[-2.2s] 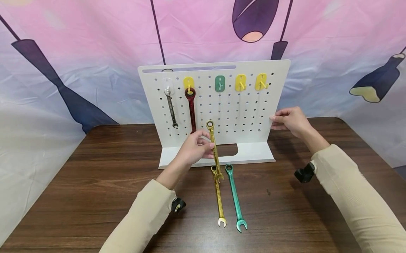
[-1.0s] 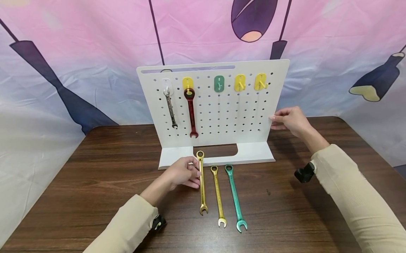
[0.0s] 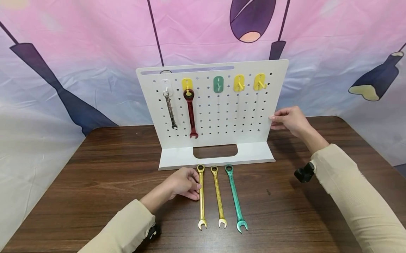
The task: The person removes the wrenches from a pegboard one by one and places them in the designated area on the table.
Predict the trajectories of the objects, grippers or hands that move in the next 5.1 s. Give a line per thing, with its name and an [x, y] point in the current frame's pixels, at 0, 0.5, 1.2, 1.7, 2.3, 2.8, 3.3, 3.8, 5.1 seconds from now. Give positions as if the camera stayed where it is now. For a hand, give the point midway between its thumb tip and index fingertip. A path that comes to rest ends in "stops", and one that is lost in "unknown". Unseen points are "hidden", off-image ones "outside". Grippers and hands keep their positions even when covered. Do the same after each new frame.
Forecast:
left hand: [195, 186] [195, 187] [195, 187] [194, 187] [195, 178] [191, 166] [184, 151] [181, 139] [185, 112]

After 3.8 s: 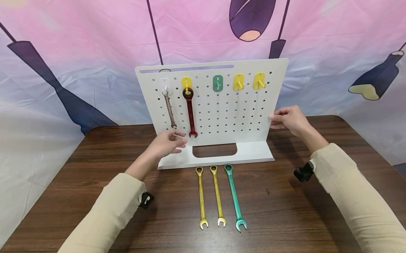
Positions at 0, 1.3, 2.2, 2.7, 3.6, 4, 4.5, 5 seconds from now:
red combination wrench: [190, 112] [190, 112] [190, 117] [190, 120] [191, 121] [189, 121] [191, 124] [190, 138]
left hand: [181, 138] [184, 111] [185, 113] [184, 113] [184, 114] [183, 113] [185, 116] [182, 130]

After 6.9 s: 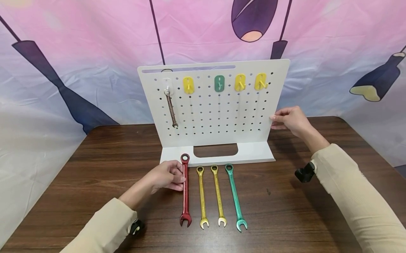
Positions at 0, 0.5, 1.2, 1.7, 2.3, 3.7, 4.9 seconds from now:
red combination wrench: [185, 190] [186, 197] [185, 201] stops
left hand: [179, 178] [179, 186] [179, 189] [178, 189] [178, 189] [173, 169] [165, 122]

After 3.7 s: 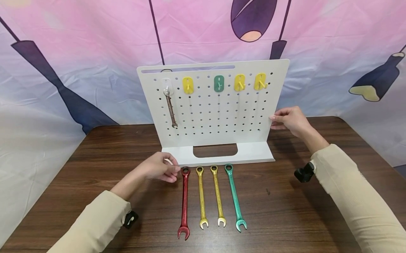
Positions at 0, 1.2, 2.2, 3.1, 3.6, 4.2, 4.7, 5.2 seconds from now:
small silver wrench: [171, 109] [171, 109] [171, 112] [170, 116] [170, 115] [169, 114] [170, 128] [173, 154]
left hand: [173, 169] [164, 122] [164, 106] [163, 107] [161, 105] [161, 105] [162, 118] [165, 145]

